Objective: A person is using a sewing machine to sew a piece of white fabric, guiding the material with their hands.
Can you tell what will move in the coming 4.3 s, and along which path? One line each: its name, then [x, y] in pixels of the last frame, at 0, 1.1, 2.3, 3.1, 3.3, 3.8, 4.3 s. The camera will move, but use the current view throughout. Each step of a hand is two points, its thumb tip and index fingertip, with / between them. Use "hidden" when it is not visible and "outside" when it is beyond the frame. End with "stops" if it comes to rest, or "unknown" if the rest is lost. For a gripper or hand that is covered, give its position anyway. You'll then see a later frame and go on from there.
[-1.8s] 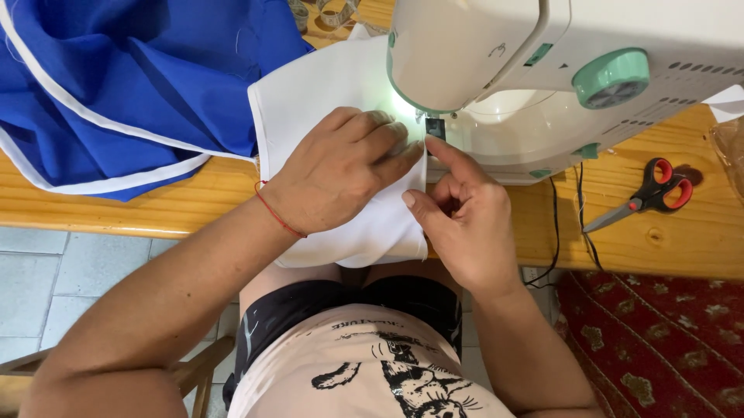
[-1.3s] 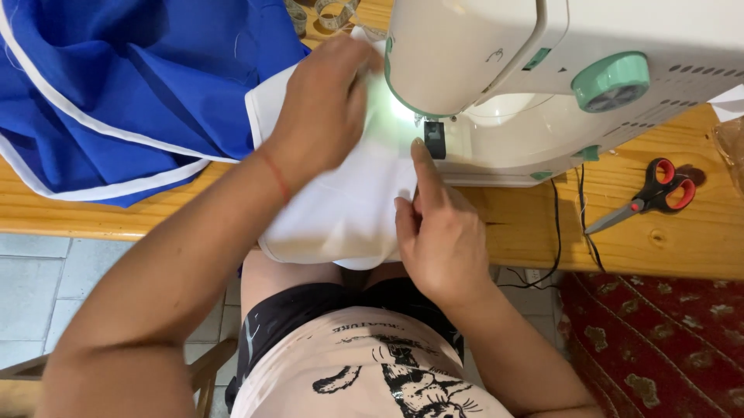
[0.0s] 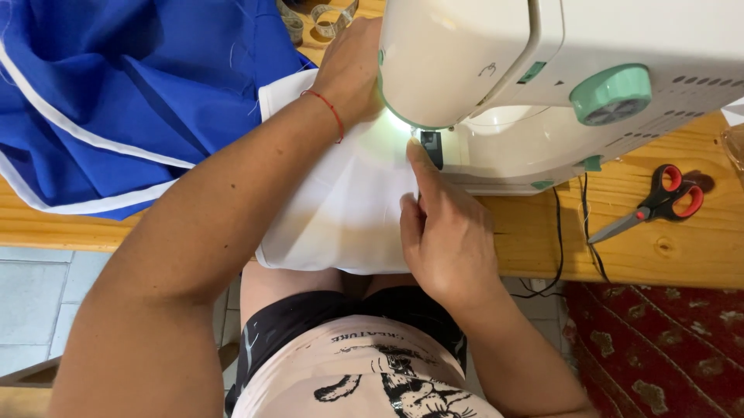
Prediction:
white fabric piece: [349, 180] [341, 166] [353, 182] [352, 177] [353, 176] [361, 188] [349, 169]
left hand: [372, 74]/[376, 68] [384, 185]/[406, 175] [375, 81]/[378, 80] [383, 72]/[371, 66] [384, 73]/[372, 66] [362, 105]/[390, 59] [387, 183]/[410, 172]
right hand: [412, 200]/[415, 145] [408, 211]/[424, 179] [403, 212]/[420, 157] [416, 198]/[424, 146] [424, 191]/[425, 144] [409, 207]/[439, 185] [446, 200]/[427, 198]

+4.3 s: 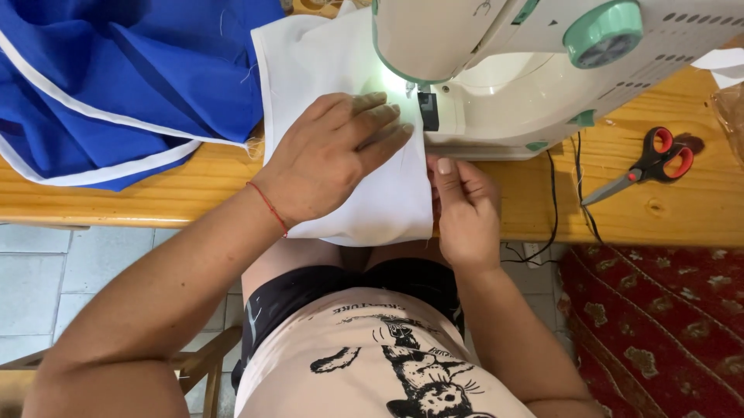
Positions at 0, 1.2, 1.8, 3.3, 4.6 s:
white fabric piece: [345, 130] [340, 126] [346, 141] [354, 145] [342, 129]
left hand: [383, 142]/[406, 129] [375, 140]/[414, 141] [367, 40]/[371, 41] [354, 44]/[381, 23] [388, 145]/[418, 134]
right hand: [443, 159]/[423, 160] [415, 177]/[419, 112] [396, 182]/[416, 118] [412, 162]/[442, 140] [429, 184]/[415, 190]

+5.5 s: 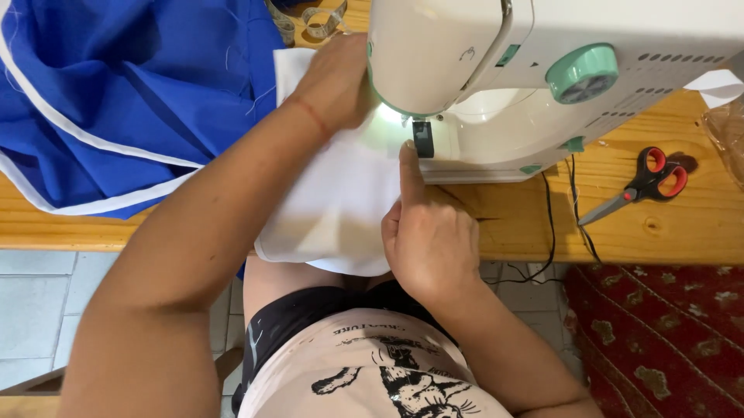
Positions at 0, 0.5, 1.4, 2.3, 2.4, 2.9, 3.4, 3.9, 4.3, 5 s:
white fabric piece: [345, 165] [348, 166] [347, 165] [354, 170] [366, 169] [352, 154] [352, 153] [352, 159] [348, 154] [352, 162]
left hand: [367, 79]/[370, 82] [364, 72]/[368, 67] [361, 66]/[367, 61] [362, 81]/[380, 58] [371, 106]/[375, 59] [380, 178]/[407, 163] [387, 181]/[412, 158] [392, 175]/[415, 154] [387, 183]/[413, 168] [370, 73]/[377, 70]
right hand: [404, 212]/[412, 146] [408, 208]/[412, 145] [411, 198]/[411, 136] [415, 191]/[432, 169] [435, 195]/[425, 189] [424, 208]/[416, 192] [425, 211]/[427, 183] [426, 211]/[425, 166] [413, 217]/[418, 146] [413, 217]/[415, 148]

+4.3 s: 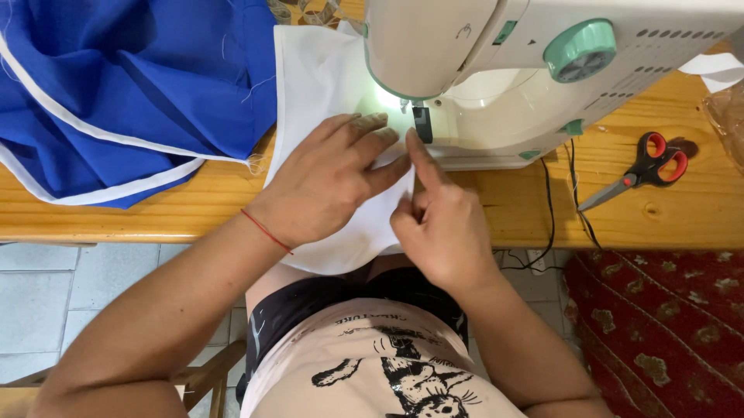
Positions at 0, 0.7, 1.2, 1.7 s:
left hand: [383, 171]/[409, 155] [365, 62]/[371, 58] [364, 60]/[366, 54] [364, 50]/[362, 41]

